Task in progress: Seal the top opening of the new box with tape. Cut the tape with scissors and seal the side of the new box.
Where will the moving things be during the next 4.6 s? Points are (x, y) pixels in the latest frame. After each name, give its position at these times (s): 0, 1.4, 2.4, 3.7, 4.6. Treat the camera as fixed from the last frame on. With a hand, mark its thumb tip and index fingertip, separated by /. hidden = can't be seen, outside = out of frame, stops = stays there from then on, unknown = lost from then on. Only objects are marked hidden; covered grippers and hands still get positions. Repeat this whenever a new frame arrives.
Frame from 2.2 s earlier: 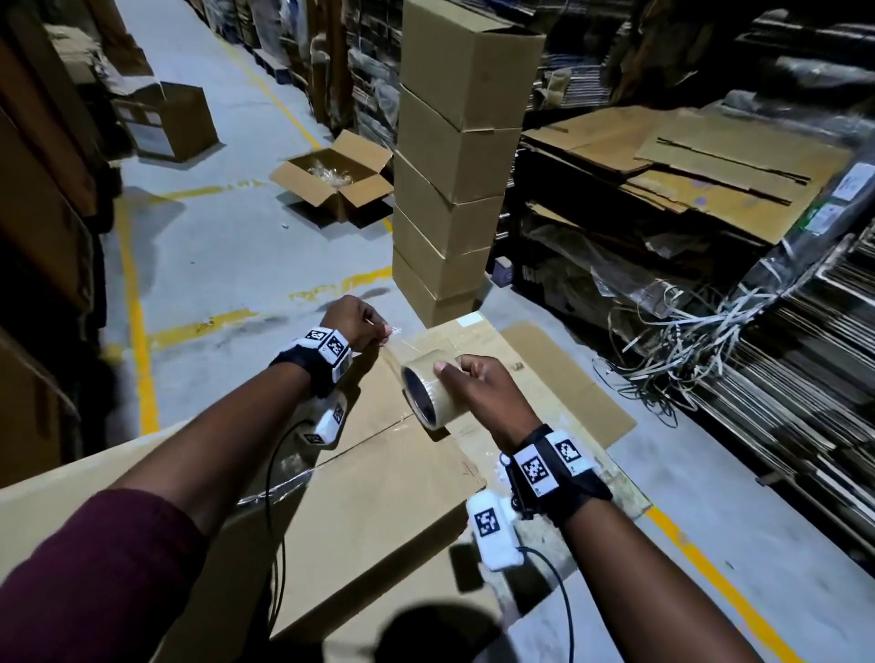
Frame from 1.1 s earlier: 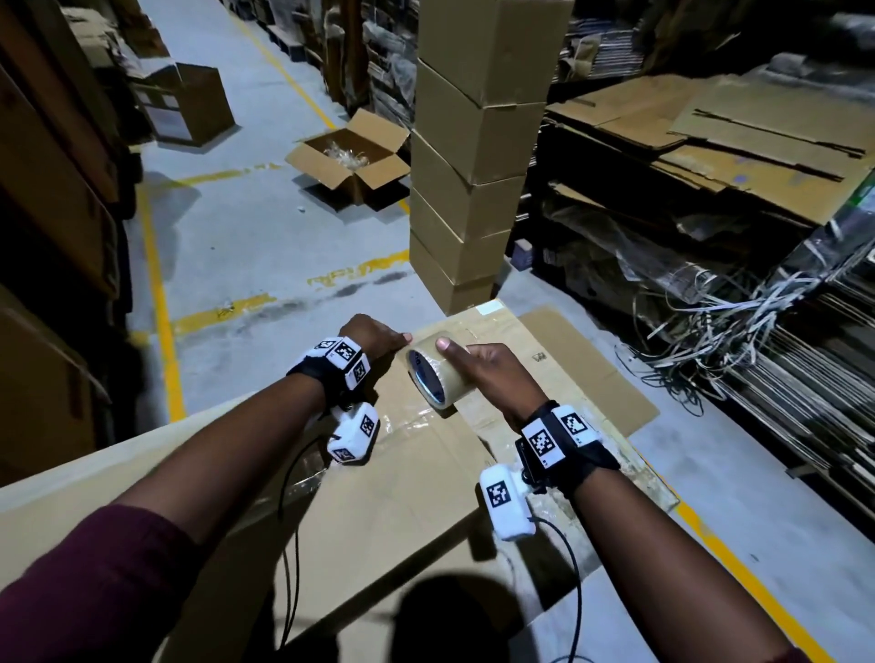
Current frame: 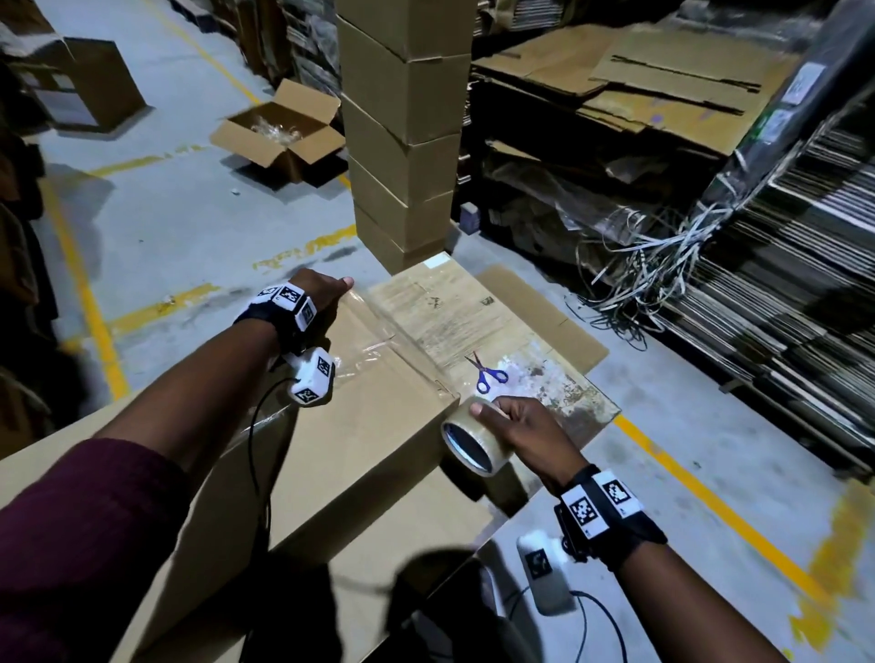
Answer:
roll of clear packing tape: (476, 439) (465, 450) (465, 450) (462, 415) (490, 439)
left hand: (350, 279)/(335, 309) (341, 288)/(346, 286) (354, 297)/(324, 298) (449, 392)/(407, 421) (463, 396)/(466, 404)
right hand: (471, 405)/(482, 436) (346, 306)/(368, 305) (379, 411)/(391, 336) (470, 383)/(476, 382) (487, 374)/(462, 388)

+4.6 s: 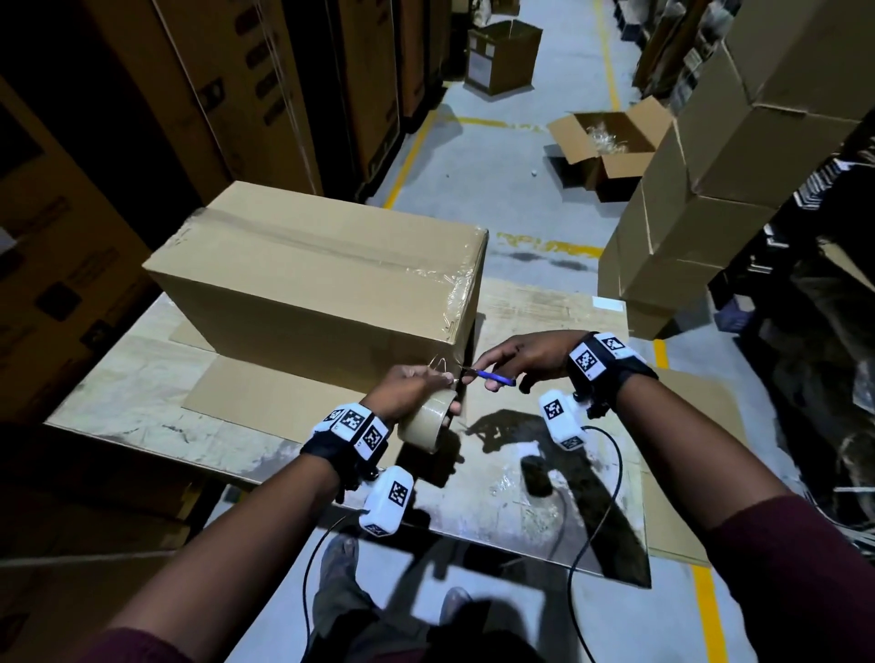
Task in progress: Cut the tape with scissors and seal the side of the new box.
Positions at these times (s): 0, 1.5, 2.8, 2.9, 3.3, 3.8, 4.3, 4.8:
roll of clear packing tape: (427, 417) (499, 464) (522, 473) (521, 473) (520, 473) (521, 470) stops
blue-handled scissors: (488, 376) (561, 429) (583, 442) stops
left hand: (453, 380)/(451, 389) (509, 418)/(515, 438) (537, 441)/(534, 444) (538, 437)/(535, 447) (533, 445)/(521, 433) (440, 313)/(444, 313) (454, 340)/(448, 318) (465, 360)/(443, 317)
right hand: (490, 385)/(469, 382) (564, 438)/(575, 442) (529, 440)/(530, 442) (529, 437)/(548, 432) (559, 439)/(565, 434) (461, 339)/(461, 337) (451, 359)/(457, 351) (486, 270)/(473, 253)

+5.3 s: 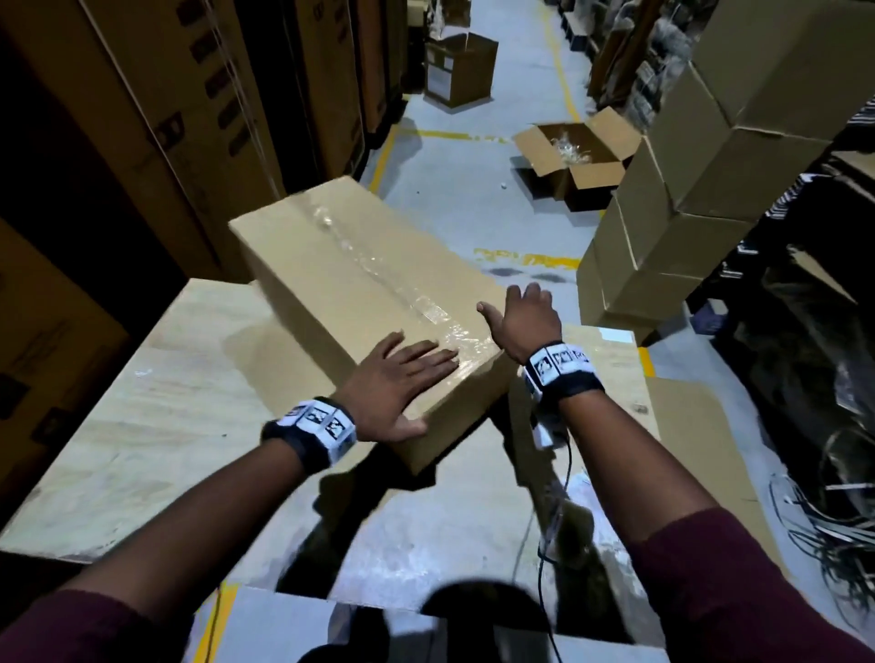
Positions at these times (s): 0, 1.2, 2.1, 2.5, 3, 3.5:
long brown cardboard box: (376, 308) (384, 376) (301, 381) (295, 381) (333, 372) (333, 372)
roll of clear packing tape: (571, 536) (571, 536) hidden hidden (578, 523) (629, 510)
left hand: (422, 423)/(452, 363) (229, 341)/(241, 270) (435, 401)/(435, 358) (485, 424)/(497, 408) (551, 491)/(547, 526) (608, 468)/(609, 478)
right hand: (484, 305)/(514, 295) (181, 430)/(235, 353) (453, 354)/(472, 357) (540, 426)/(558, 464) (564, 539)/(585, 536) (613, 549)/(638, 519)

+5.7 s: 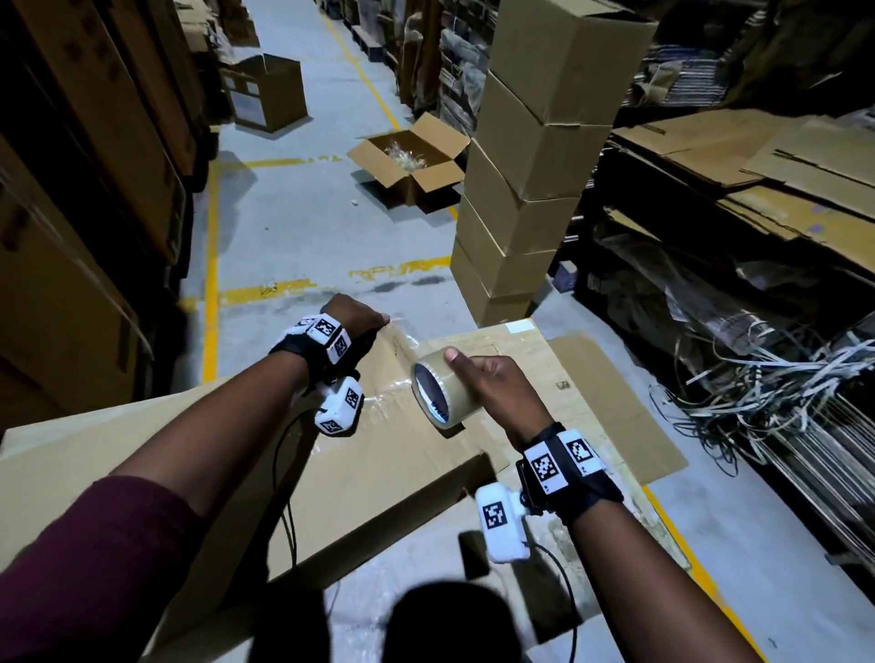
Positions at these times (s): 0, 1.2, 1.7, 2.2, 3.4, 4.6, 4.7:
roll of clear packing tape: (444, 388) (502, 475) (504, 504) (498, 509) (486, 519) stops
left hand: (386, 320)/(369, 323) (397, 322)/(382, 324) (396, 320)/(384, 335) (396, 323)/(380, 327) (400, 337)/(394, 324) (432, 388)/(440, 339) (446, 406)/(444, 358)
right hand: (444, 347)/(458, 391) (495, 422)/(528, 454) (489, 452)/(509, 483) (490, 457)/(510, 491) (429, 375)/(446, 385) (582, 478)/(588, 472) (581, 485)/(585, 474)

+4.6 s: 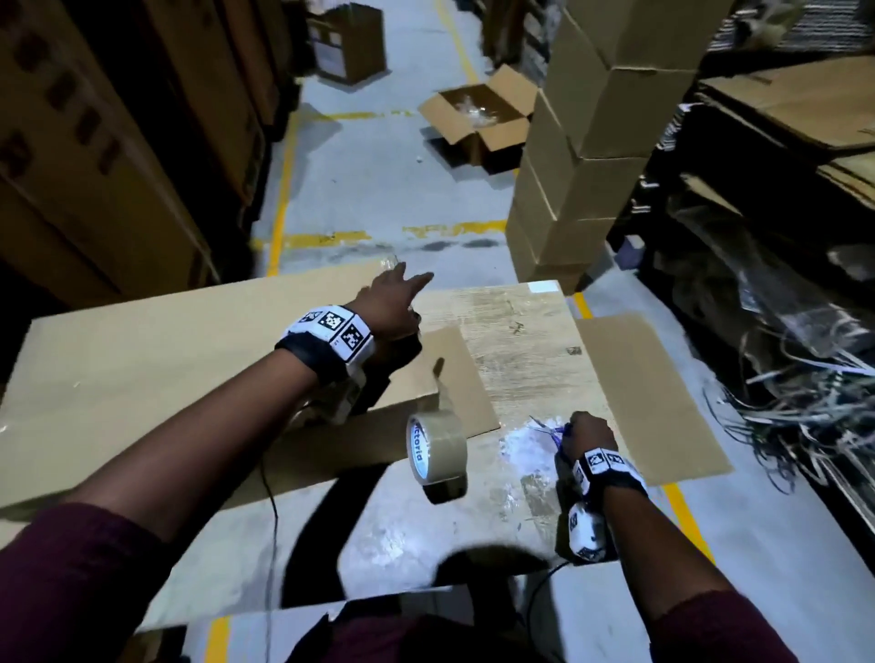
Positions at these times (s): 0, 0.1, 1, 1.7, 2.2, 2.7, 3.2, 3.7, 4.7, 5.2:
roll of clear packing tape: (436, 447) (436, 447) (449, 454) (447, 478) (445, 484) (439, 507) (507, 507) (565, 493) (543, 505) (543, 503)
blue-handled scissors: (555, 433) (560, 434) (463, 377) (502, 428) (490, 421) (493, 427) (562, 446) (568, 448) (579, 451) (579, 451)
left hand: (408, 319)/(426, 275) (416, 336)/(425, 292) (451, 423)/(454, 434) (453, 430)/(455, 436) (452, 431)/(461, 440) (452, 452)/(459, 463) (520, 477)/(519, 469) (575, 486)/(588, 465) (555, 468)/(553, 483) (551, 465)/(530, 462)
right hand: (566, 442)/(574, 438) (564, 449)/(571, 440) (432, 384)/(444, 369) (501, 425)/(472, 424) (492, 423)/(471, 422) (495, 439)/(473, 435) (567, 461)/(580, 450) (564, 455)/(558, 444) (528, 463)/(535, 459) (549, 441)/(550, 438)

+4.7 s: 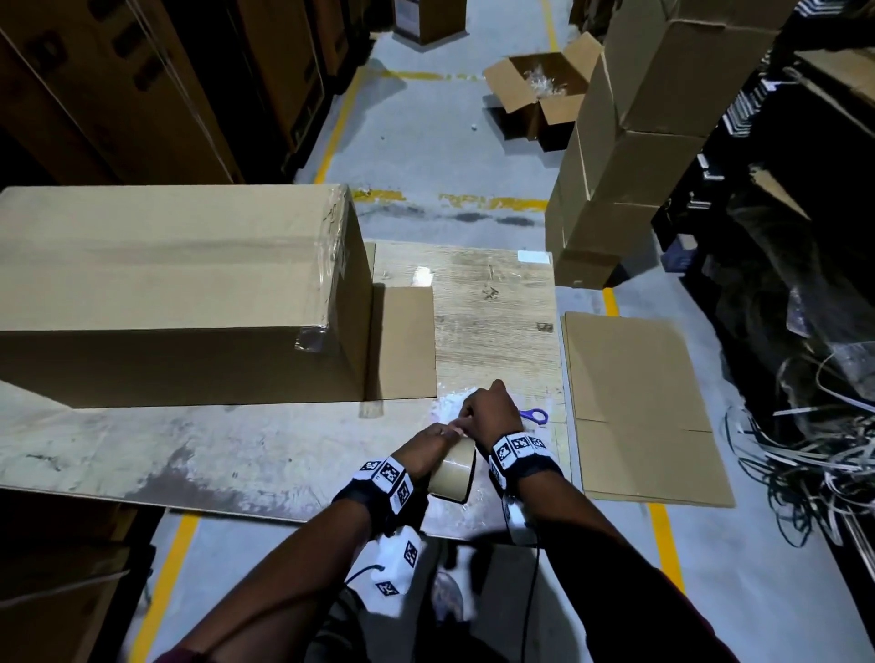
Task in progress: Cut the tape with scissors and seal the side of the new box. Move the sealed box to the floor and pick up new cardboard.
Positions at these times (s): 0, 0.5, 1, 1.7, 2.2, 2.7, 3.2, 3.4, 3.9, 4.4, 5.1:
long brown cardboard box: (178, 290) (178, 290) (178, 290) (178, 290) (145, 284) (161, 258) (177, 212) (190, 231) (149, 222) (212, 241) (225, 251)
left hand: (468, 432)/(467, 449) (462, 428)/(448, 423) (302, 286)/(306, 294) (322, 341)/(311, 293) (285, 323)/(272, 272) (286, 225)/(277, 173) (266, 329)/(269, 239) (238, 285)/(240, 195) outside (272, 98)/(256, 8) (90, 241)/(117, 238)
right hand: (454, 426)/(463, 424) (479, 408)/(483, 405) (333, 321)/(332, 318) (367, 297)/(351, 300) (264, 223)/(284, 193) (337, 148)/(359, 166) (353, 287)/(354, 285) (326, 260)/(340, 262) (378, 204)/(384, 198) (383, 209)/(372, 192) (149, 284)/(193, 229)

